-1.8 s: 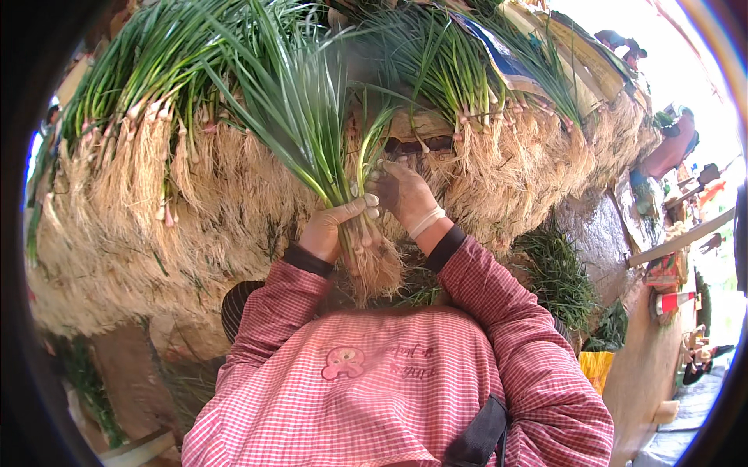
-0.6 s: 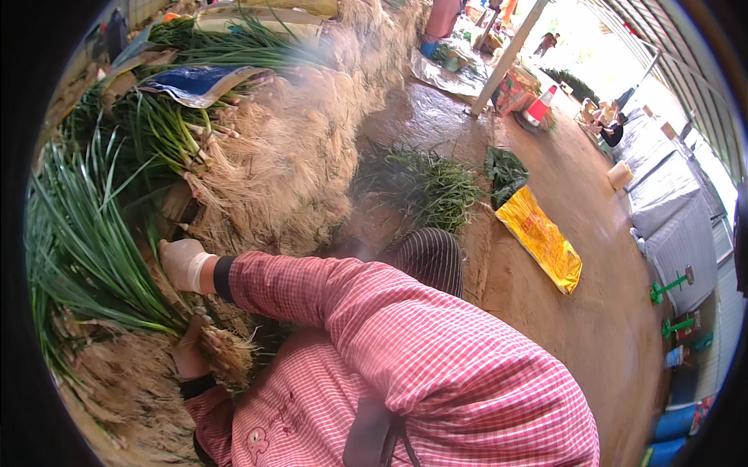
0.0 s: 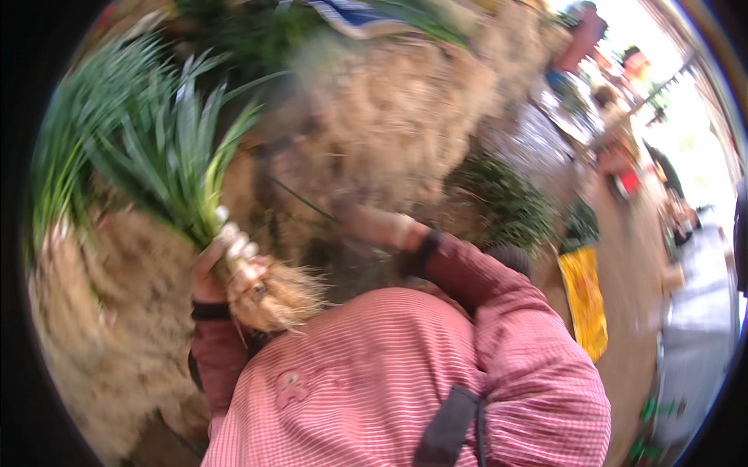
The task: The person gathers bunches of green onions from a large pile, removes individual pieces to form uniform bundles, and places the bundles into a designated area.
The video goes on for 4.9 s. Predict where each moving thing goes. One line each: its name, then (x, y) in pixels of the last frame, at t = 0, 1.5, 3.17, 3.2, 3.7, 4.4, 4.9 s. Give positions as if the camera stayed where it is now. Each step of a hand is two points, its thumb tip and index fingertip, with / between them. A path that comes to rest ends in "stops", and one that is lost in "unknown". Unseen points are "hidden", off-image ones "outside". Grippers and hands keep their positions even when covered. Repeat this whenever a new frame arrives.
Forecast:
thick bunch of green onions: (201, 216) (201, 221) (218, 212) (218, 209) (218, 90) (188, 100) (144, 110)
left hand: (217, 238)/(222, 219) (244, 236)/(240, 204) (248, 218)/(259, 200) (248, 212)/(260, 197) (292, 52)/(303, 51) (295, 7)/(325, 8) unknown
right hand: (340, 236)/(332, 231) (317, 108)/(320, 99) (348, 221)/(346, 222) (357, 227)/(352, 222) (389, 184)/(387, 169) (454, 179)/(452, 162) (455, 147)/(383, 72)

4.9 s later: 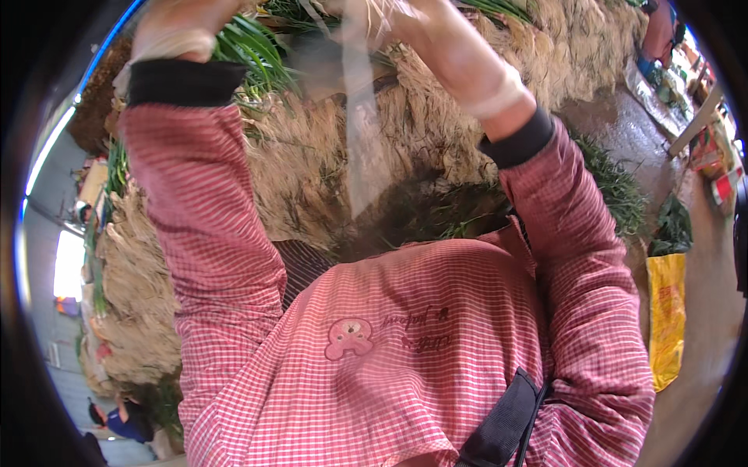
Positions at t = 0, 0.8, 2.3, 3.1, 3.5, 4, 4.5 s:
thick bunch of green onions: (263, 41) (95, 361) (282, 400) hidden hidden hidden hidden
small bunch of green onions: hidden hidden hidden hidden (377, 23) (367, 59) (375, 88)
left hand: outside (68, 380)/(65, 364) (319, 353)/(321, 351) (212, 237)/(213, 222) (327, 125)/(339, 118) (356, 118)/(367, 108) (381, 116)/(389, 109)
right hand: (391, 21)/(362, 3) (382, 147)/(379, 144) (442, 132)/(437, 122) (398, 68)/(376, 35) (383, 55)/(398, 44) (375, 103)/(383, 96) (396, 95)/(404, 97)

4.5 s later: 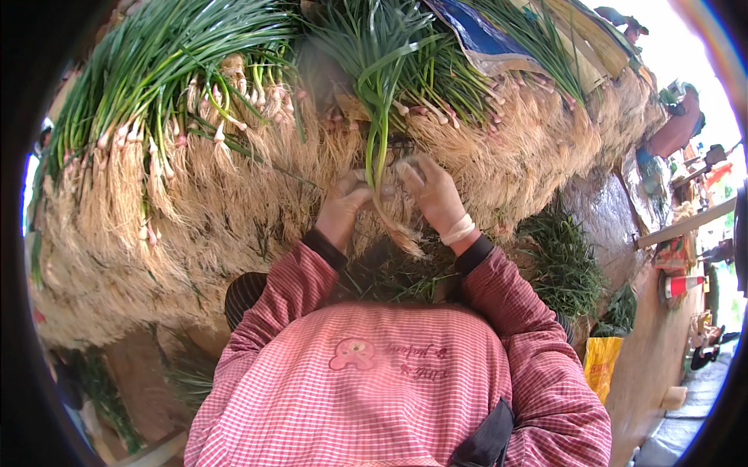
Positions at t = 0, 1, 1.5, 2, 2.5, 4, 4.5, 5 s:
small bunch of green onions: (375, 152) (368, 168) (358, 176) (305, 179) (333, 174) (349, 168) (358, 169) (333, 174)
left hand: (371, 187)/(380, 177) (369, 197)/(376, 197) (354, 199)/(366, 203) (299, 206)/(309, 224) (322, 204)/(346, 216) (339, 202)/(353, 224) (352, 214)/(356, 229) (321, 200)/(338, 219)
right hand: (392, 170)/(399, 167) (398, 165)/(387, 174) (401, 162)/(391, 161) (442, 128)/(430, 131) (347, 156)/(349, 168) (403, 261)/(404, 254) (359, 176)/(365, 155) (423, 220)/(427, 209)

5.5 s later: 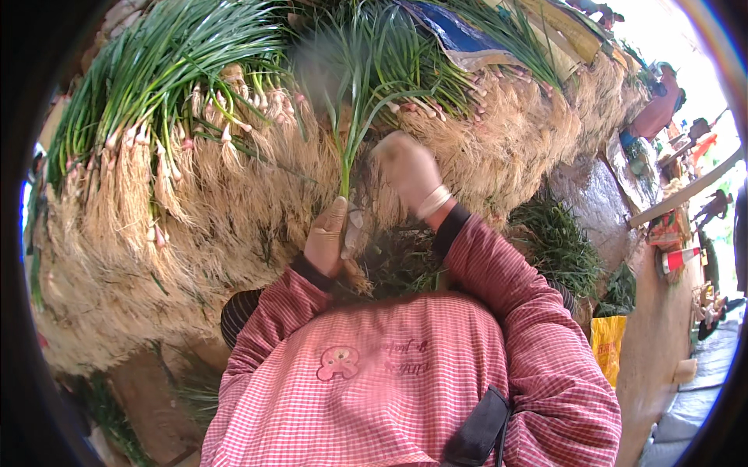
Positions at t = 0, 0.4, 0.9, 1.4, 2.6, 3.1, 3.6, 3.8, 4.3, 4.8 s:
small bunch of green onions: (347, 163) (270, 155) (277, 152) (311, 171) (285, 165) (251, 159) (271, 166) (294, 178) (309, 177) (311, 183)
left hand: (337, 197)/(356, 218) (282, 183)/(311, 164) (297, 173)/(310, 168) (325, 185)/(334, 182) (300, 189)/(308, 170) (265, 179)/(279, 152) (286, 178)/(297, 168) (322, 190)/(331, 185) (328, 194)/(342, 200) (328, 201)/(340, 190)
right hand: (383, 157)/(385, 155) (396, 126)/(402, 125) (388, 110)/(394, 111) (343, 194)/(349, 177) (425, 251)/(421, 241) (403, 151)/(407, 143) (386, 129)/(371, 130) (353, 207)/(360, 202) (336, 192)/(336, 181) (409, 213)/(410, 207)

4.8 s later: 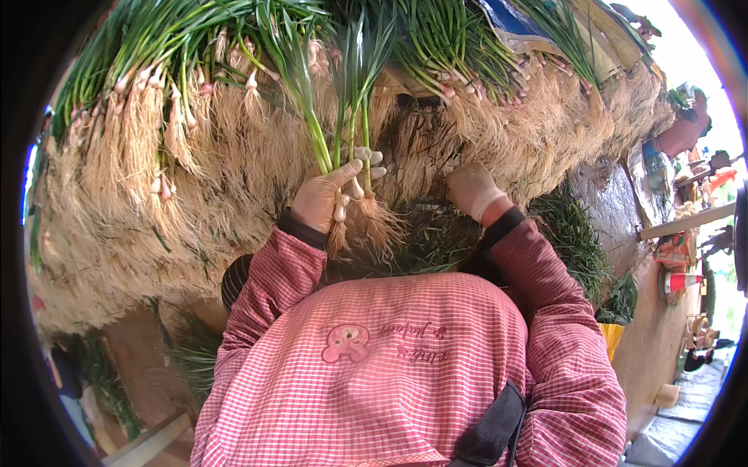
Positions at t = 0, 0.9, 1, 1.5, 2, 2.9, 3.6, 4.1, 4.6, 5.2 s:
small bunch of green onions: (335, 142) (346, 143) (349, 144) (331, 135) (351, 152) (347, 145) (322, 133) (343, 145) (338, 141) (348, 144)
left hand: (353, 163)/(365, 153) (364, 163)/(383, 165) (362, 164)/(378, 170) (353, 156)/(366, 151) (370, 171)/(380, 169) (375, 170)/(386, 161) (349, 150)/(355, 155) (367, 160)/(371, 167) (359, 161)/(361, 165) (362, 163)/(371, 164)
right hand: (432, 185)/(433, 180) (406, 251)/(410, 244) (420, 211)/(425, 201) (456, 158)/(461, 157) (397, 184)/(394, 163) (423, 142)/(421, 132) (379, 159)/(393, 151) (387, 176)/(393, 169) (374, 149)/(375, 146) (389, 129)/(385, 128)

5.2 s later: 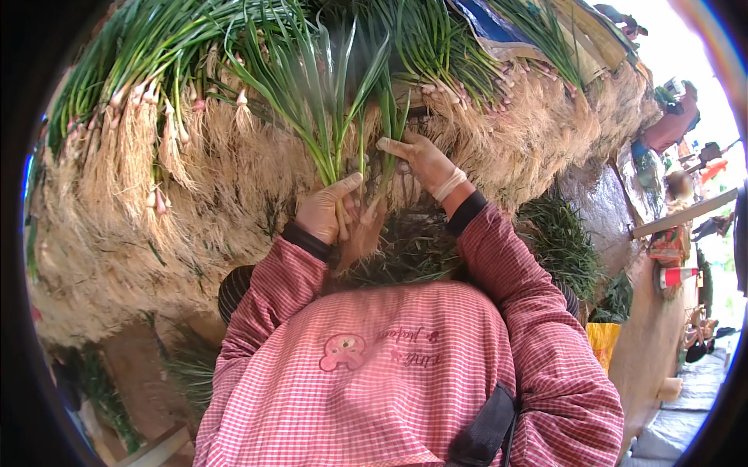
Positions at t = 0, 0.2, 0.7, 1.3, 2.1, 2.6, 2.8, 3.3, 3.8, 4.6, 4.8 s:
small bunch of green onions: (339, 158) (348, 162) (326, 151) (321, 155) (333, 152) (367, 126) (361, 122) (308, 124) (334, 129) (333, 132) (341, 139)
left hand: (353, 176)/(362, 176) (373, 190)/(374, 202) (355, 195)/(357, 205) (347, 188)/(349, 205) (350, 171)/(360, 147) (392, 135)/(400, 128) (390, 141)/(388, 132) (340, 152)/(344, 148) (356, 146)/(370, 151) (368, 159)/(369, 142) (371, 158)/(383, 160)
right hand: (379, 142)/(375, 141) (380, 148)/(374, 151) (352, 155)/(368, 127) (365, 165)/(364, 154) (405, 234)/(403, 231) (388, 218)/(381, 194) (424, 194)/(409, 184) (453, 61)/(444, 62) (378, 186)/(393, 185) (409, 152)/(413, 157) (401, 174)/(398, 177)

